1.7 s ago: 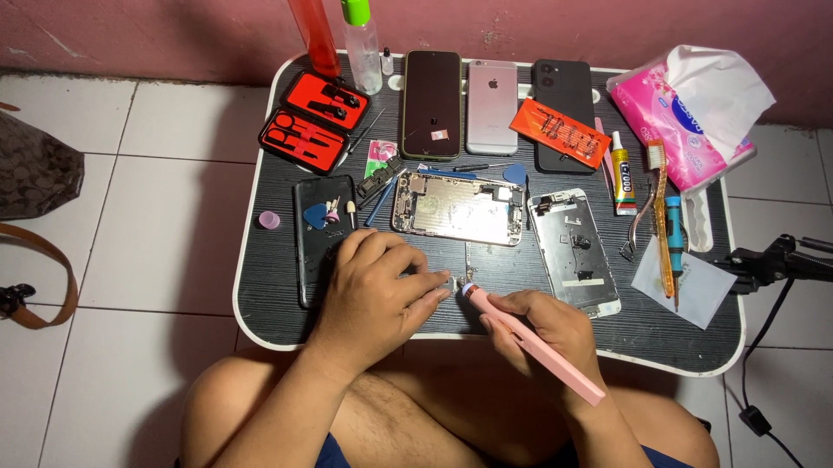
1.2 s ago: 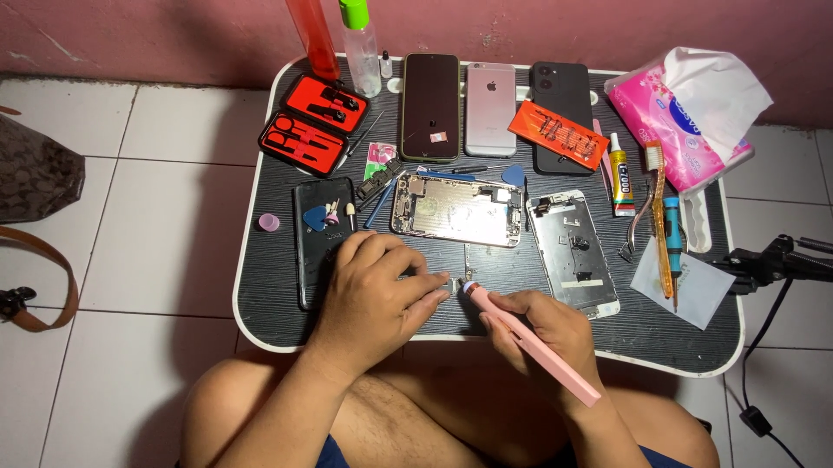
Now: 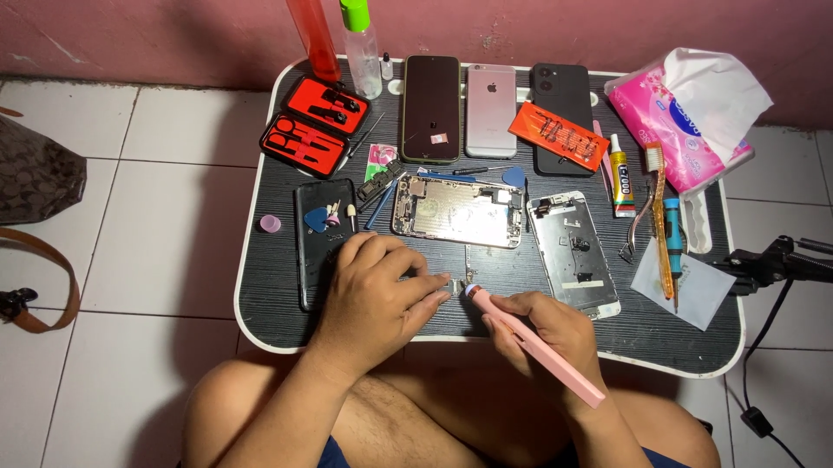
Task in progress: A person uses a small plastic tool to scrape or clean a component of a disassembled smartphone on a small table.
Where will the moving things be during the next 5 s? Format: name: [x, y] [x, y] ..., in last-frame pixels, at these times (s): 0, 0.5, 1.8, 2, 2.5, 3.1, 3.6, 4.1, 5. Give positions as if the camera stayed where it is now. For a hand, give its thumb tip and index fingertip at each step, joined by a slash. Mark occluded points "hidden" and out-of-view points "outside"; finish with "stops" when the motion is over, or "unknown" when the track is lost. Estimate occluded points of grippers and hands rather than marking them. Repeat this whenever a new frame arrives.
right hand: [491, 319]/[495, 304] [489, 327]/[499, 320] [492, 328]/[501, 320] [492, 329]/[502, 321] [492, 330]/[502, 324] [494, 330]/[504, 325] [493, 329]/[503, 322] [498, 330]/[505, 323] [494, 325]/[502, 316]

